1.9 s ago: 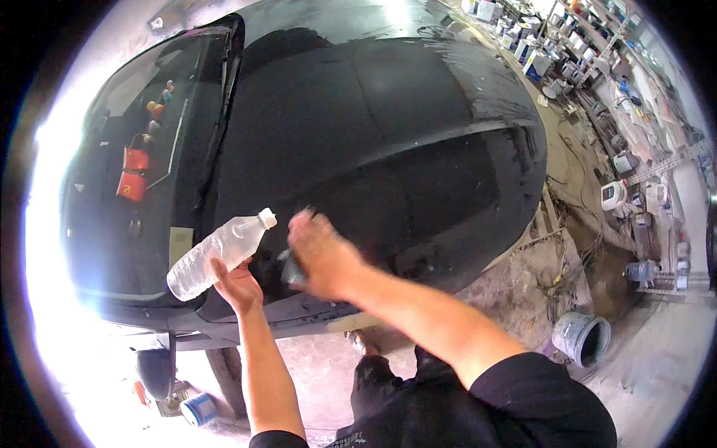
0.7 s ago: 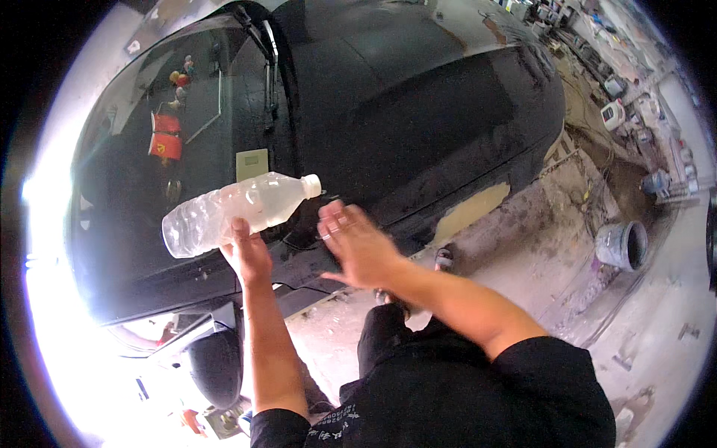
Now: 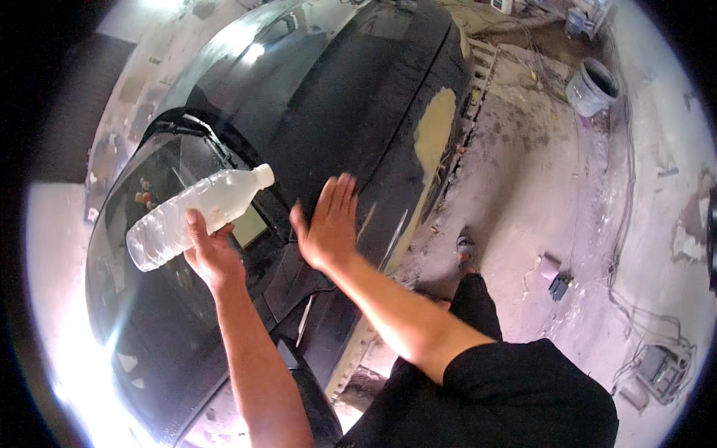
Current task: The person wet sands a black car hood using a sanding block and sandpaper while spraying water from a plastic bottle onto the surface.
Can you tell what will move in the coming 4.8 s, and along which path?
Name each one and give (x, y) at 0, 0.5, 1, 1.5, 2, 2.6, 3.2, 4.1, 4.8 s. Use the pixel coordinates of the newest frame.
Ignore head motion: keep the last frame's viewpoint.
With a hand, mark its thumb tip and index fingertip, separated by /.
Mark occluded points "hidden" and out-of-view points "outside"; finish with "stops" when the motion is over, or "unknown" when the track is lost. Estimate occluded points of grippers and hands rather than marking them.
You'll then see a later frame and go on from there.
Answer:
clear plastic water bottle: (197, 215) (195, 211) (213, 190) (246, 144) (267, 127) (273, 126) (271, 132) (246, 153) (222, 172)
sanding block wrapped in dark sandpaper: (327, 213) (326, 210) (323, 223) (384, 75) (356, 138) (382, 110) (415, 72) (380, 144) (332, 244)
left hand: (189, 212)/(194, 201) (191, 210)/(189, 194) (208, 188)/(211, 178) (241, 140)/(240, 137) (263, 121)/(263, 124) (265, 124)/(267, 120) (264, 129)/(262, 126) (241, 148)/(242, 147) (216, 168)/(219, 161)
right hand: (294, 208)/(336, 178) (293, 214)/(334, 186) (293, 233)/(330, 197) (361, 65)/(390, 54) (327, 149)/(359, 119) (356, 119)/(383, 89) (397, 80)/(413, 57) (360, 156)/(380, 119) (310, 270)/(325, 219)

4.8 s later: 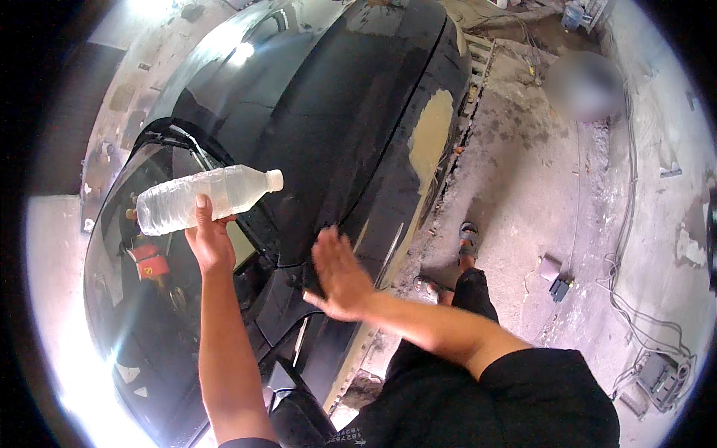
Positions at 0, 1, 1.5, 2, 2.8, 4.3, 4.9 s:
clear plastic water bottle: (206, 197) (200, 200) (201, 209) (201, 209) (210, 195) (311, 55) (319, 49)
sanding block wrapped in dark sandpaper: (326, 267) (320, 266) (340, 237) (316, 263) (298, 274) (391, 80) (417, 43)
left hand: (199, 195)/(204, 184) (191, 199)/(199, 186) (189, 209)/(196, 195) (189, 212)/(190, 195) (204, 197)/(201, 182) (309, 47)/(304, 57) (318, 41)/(313, 49)
right hand: (304, 294)/(317, 241) (325, 292)/(302, 257) (354, 253)/(320, 237) (331, 275)/(298, 260) (304, 295)/(280, 265) (370, 86)/(386, 62) (398, 43)/(415, 29)

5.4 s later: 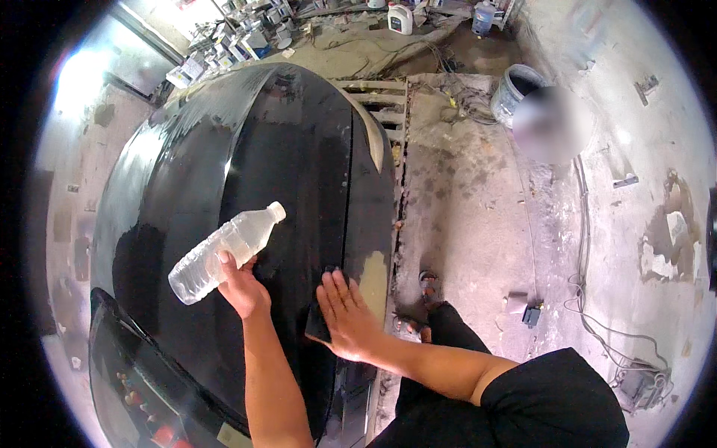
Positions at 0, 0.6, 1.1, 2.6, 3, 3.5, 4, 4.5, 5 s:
clear plastic water bottle: (224, 253) (228, 270) (226, 280) (226, 285) (227, 278) (223, 264) (225, 260) (223, 247) (220, 358)
sanding block wrapped in dark sandpaper: (328, 307) (340, 117) (344, 111) (307, 132) (314, 103) (316, 251) (332, 278) (326, 288) (339, 276)
left hand: (219, 251)/(221, 241) (223, 278)/(215, 264) (217, 283)/(216, 276) (219, 289)/(217, 283) (221, 283)/(218, 275) (214, 268)/(213, 255) (217, 262)/(216, 252) (218, 243)/(220, 237) (220, 368)/(205, 355)
right hand: (313, 328)/(323, 284) (320, 115)/(342, 100) (320, 110)/(341, 93) (286, 141)/(304, 115) (293, 103)/(313, 88) (304, 278)/(305, 227) (323, 303)/(317, 255) (318, 318)/(309, 267) (360, 300)/(320, 277)

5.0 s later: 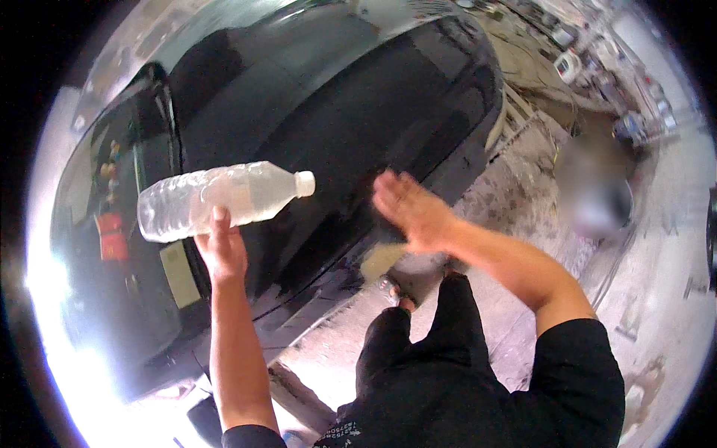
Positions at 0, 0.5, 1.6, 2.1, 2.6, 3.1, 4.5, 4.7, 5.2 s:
clear plastic water bottle: (222, 198) (225, 275) (238, 215) (383, 40) (409, 45) (412, 46) (408, 51) (421, 41) (426, 37)
sanding block wrapped in dark sandpaper: (394, 209) (400, 186) (429, 135) (499, 100) (497, 75) (492, 44) (514, 113) (504, 77) (501, 56)
left hand: (215, 209)/(206, 185) (222, 285)/(205, 275) (231, 213)/(223, 217) (411, 27)/(349, 42) (427, 37)/(385, 40) (423, 37)/(387, 42) (422, 42)/(380, 44) (432, 34)/(398, 34) (439, 31)/(405, 32)
right hand: (392, 245)/(377, 197) (412, 204)/(378, 185) (432, 164)/(414, 126) (491, 108)/(498, 85) (481, 73)/(494, 62) (477, 39)/(491, 38) (499, 116)/(509, 97) (489, 77)/(501, 68) (483, 54)/(499, 51)

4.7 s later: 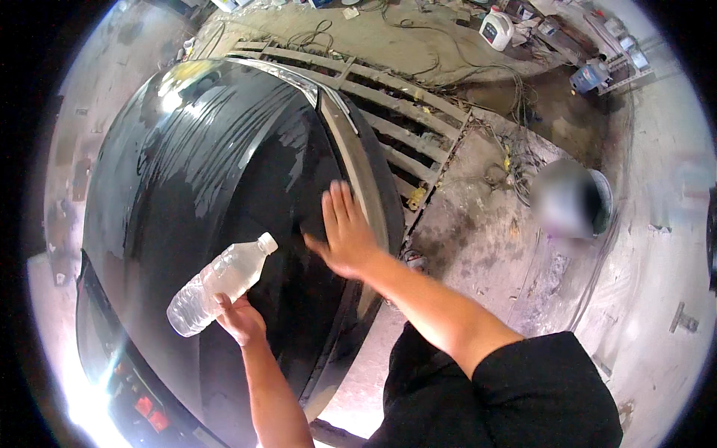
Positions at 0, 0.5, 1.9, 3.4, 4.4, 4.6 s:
clear plastic water bottle: (220, 284) (220, 279) (223, 294) (238, 384) (256, 413) (245, 406)
sanding block wrapped in dark sandpaper: (334, 220) (321, 189) (308, 130) (296, 201) (255, 332) (261, 303)
left hand: (214, 297)/(207, 274) (217, 291)/(209, 267) (220, 305)/(209, 290) (234, 390)/(233, 385) (253, 422)/(252, 414) (240, 415)/(240, 404)
right hand: (307, 248)/(331, 200) (292, 217)/(321, 174) (284, 153)/(305, 118) (314, 230)/(275, 203) (275, 343)/(243, 321) (278, 320)/(248, 299)

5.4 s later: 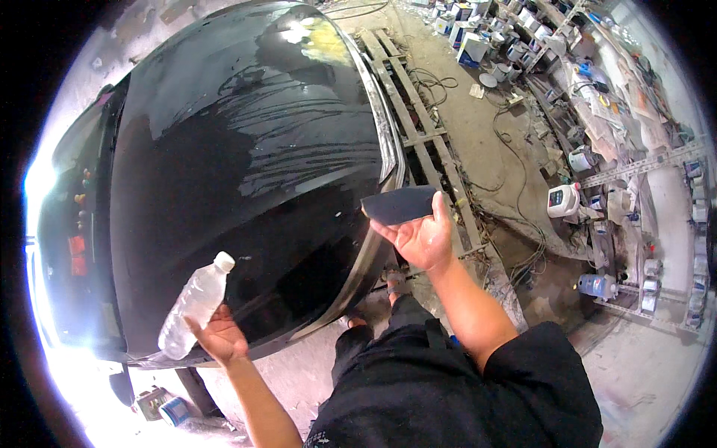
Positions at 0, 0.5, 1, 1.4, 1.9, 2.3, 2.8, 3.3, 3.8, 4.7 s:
clear plastic water bottle: (196, 306) (220, 299) (208, 301) (207, 267) (228, 244) (226, 244) (228, 239) (222, 244) (225, 240) (229, 235)
sanding block wrapped in dark sandpaper: (400, 205) (390, 211) (322, 237) (284, 249) (327, 229) (349, 209) (368, 177) (352, 214) (356, 207) (365, 196)
left hand: (185, 319)/(193, 299) (205, 314)/(220, 292) (199, 308)/(205, 292) (202, 275)/(200, 259) (225, 250)/(219, 232) (221, 252)/(218, 234) (223, 248)/(221, 229) (219, 251)/(216, 232) (221, 249)/(217, 229) (224, 244)/(221, 225)
right hand: (440, 192)/(401, 190) (395, 206)/(377, 202) (318, 252)/(322, 217) (281, 263)/(288, 224) (313, 243)/(330, 209) (328, 213)/(358, 190) (344, 183)/(376, 172) (333, 206)/(363, 191) unknown

